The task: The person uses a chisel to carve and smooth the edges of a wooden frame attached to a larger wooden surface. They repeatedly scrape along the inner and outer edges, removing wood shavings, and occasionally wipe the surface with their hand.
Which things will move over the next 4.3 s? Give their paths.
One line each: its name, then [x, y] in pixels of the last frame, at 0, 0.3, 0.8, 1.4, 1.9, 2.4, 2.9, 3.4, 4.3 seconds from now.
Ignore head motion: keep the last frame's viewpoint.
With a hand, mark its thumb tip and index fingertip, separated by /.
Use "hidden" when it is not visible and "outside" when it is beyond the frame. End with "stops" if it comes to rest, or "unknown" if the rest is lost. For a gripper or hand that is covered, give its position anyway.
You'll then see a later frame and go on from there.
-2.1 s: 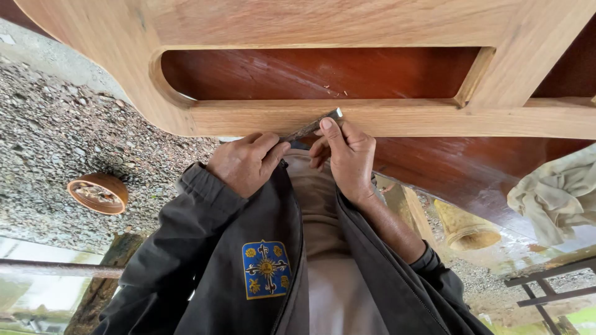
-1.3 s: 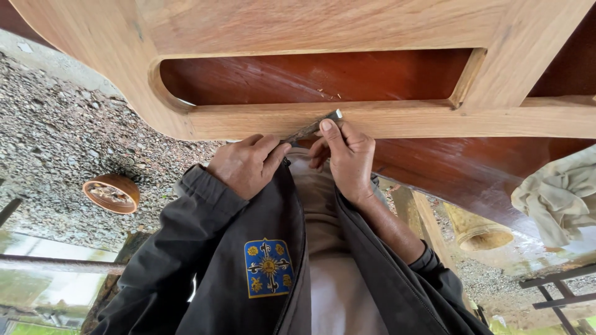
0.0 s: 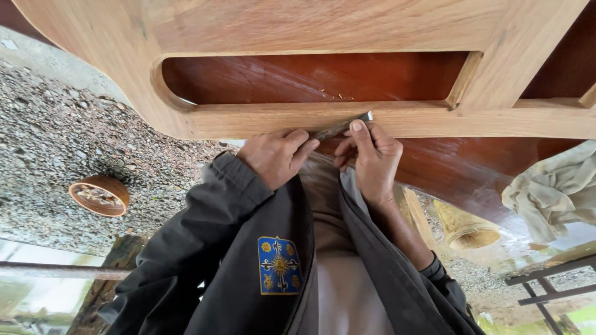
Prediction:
wood chisel with dark handle: [323, 134] [282, 138] [280, 137] [279, 139] [288, 137] [226, 144] [227, 143] [225, 143] [246, 139]
left hand: [315, 145]/[307, 139] [273, 151]/[264, 145] [273, 149]/[265, 143] [271, 152]/[261, 145] [281, 149]/[272, 144] [223, 158]/[215, 151] [223, 155]/[216, 148] [221, 155]/[213, 149] [239, 149]/[233, 143]
right hand: [355, 123]/[344, 136] [309, 125]/[301, 140] [308, 127]/[300, 140] [307, 128]/[299, 141] [317, 126]/[310, 141] [247, 126]/[245, 141] [249, 128]/[247, 142] [246, 130]/[244, 144] [268, 128]/[263, 141]

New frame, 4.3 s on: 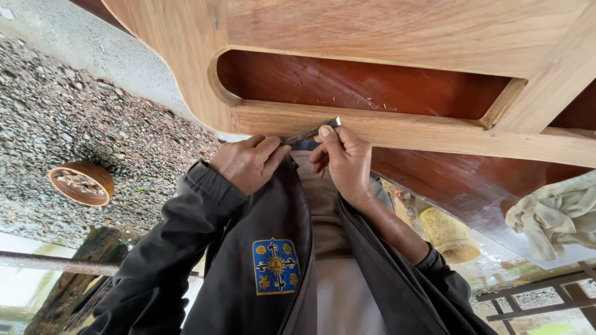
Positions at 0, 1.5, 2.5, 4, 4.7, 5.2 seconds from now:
wood chisel with dark handle: [295, 139] [267, 140] [277, 140] [320, 137] [363, 139] [362, 140]
left hand: [286, 148]/[279, 141] [261, 151]/[252, 144] [268, 153]/[259, 146] [309, 149]/[300, 141] [351, 148]/[340, 141] [351, 149]/[341, 141]
right hand: [323, 130]/[313, 142] [295, 127]/[288, 140] [304, 129]/[297, 143] [350, 130]/[339, 141] [398, 132]/[385, 144] [396, 131]/[383, 144]

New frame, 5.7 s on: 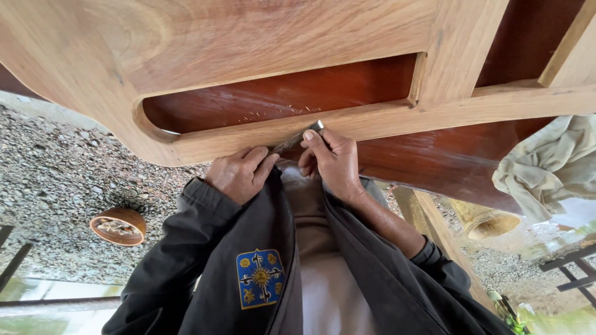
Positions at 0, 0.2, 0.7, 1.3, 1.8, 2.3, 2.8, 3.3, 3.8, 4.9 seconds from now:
wood chisel with dark handle: [282, 147] [280, 148] [430, 140] [447, 128] [442, 125] [452, 130] [378, 147] [350, 154] [353, 151] [361, 147]
left hand: [276, 160]/[268, 152] [274, 160]/[267, 153] [375, 160]/[379, 130] [434, 131]/[437, 129] [433, 116]/[437, 140] [448, 121]/[451, 139] [358, 177]/[342, 166] [339, 177]/[313, 176] [345, 175]/[315, 173] [350, 172]/[322, 166]
right hand: [308, 133]/[302, 147] [303, 134]/[299, 149] [459, 135]/[443, 129] [446, 131]/[445, 138] [446, 130]/[442, 138] [452, 135]/[450, 143] [407, 128]/[400, 146] [381, 127]/[373, 157] [384, 126]/[377, 158] [394, 122]/[383, 150]

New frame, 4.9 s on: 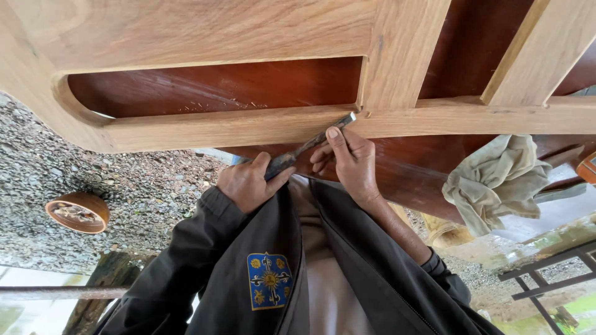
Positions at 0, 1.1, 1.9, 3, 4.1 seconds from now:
wood chisel with dark handle: [302, 150] [303, 151] [294, 150] [298, 148] [273, 154]
left hand: [292, 174]/[265, 166] [293, 176]/[266, 168] [284, 176]/[259, 169] [287, 172]/[262, 163] [265, 178]/[241, 174]
right hand: [331, 127]/[319, 154] [330, 130]/[319, 158] [321, 128]/[311, 155] [326, 126]/[317, 151] [298, 132]/[293, 158]

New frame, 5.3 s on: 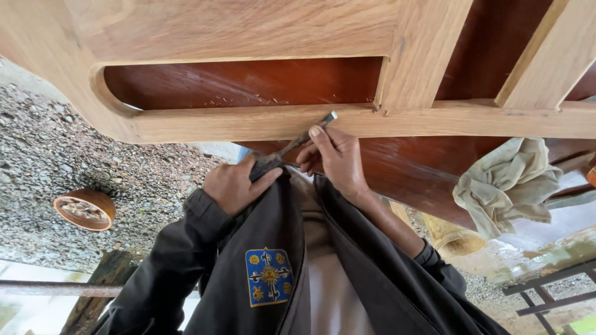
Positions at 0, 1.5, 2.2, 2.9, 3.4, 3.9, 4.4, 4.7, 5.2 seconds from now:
wood chisel with dark handle: [286, 150] [135, 168] [130, 168] [117, 162] [118, 161] [122, 161] [124, 162] [125, 162] [130, 161]
left hand: [278, 175]/[256, 165] [132, 193]/[117, 198] [127, 190]/[113, 194] [126, 183]/[111, 186] [126, 180]/[111, 180] [127, 182]/[113, 184] [132, 182]/[116, 182] [133, 183]/[116, 183] [135, 182]/[121, 181]
right hand: [313, 127]/[307, 149] [201, 150]/[191, 122] [149, 161]/[147, 153] [118, 141]/[127, 152] [120, 139]/[131, 151] [125, 140]/[135, 151] [127, 141]/[135, 153] [131, 140]/[140, 153] [135, 140]/[144, 152]

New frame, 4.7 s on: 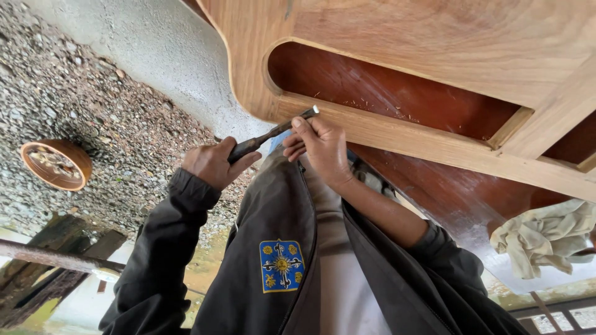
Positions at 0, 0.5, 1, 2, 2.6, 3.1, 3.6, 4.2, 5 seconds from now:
wood chisel with dark handle: [264, 138] [267, 138] [270, 139] [287, 140] [300, 141] [310, 143] [308, 142] [325, 143] [353, 146]
left hand: [256, 159]/[232, 154] [258, 158]/[234, 153] [260, 160]/[237, 155] [277, 160]/[251, 154] [286, 161]/[259, 153] [298, 163]/[268, 154] [294, 163]/[265, 153] [312, 160]/[283, 150] [341, 162]/[313, 150]
right hand: [296, 119]/[292, 134] [298, 120]/[294, 133] [301, 122]/[297, 135] [322, 124]/[315, 137] [335, 128]/[326, 138] [347, 130]/[338, 141] [343, 129]/[335, 141] [364, 132]/[352, 141] [392, 138]/[381, 147]

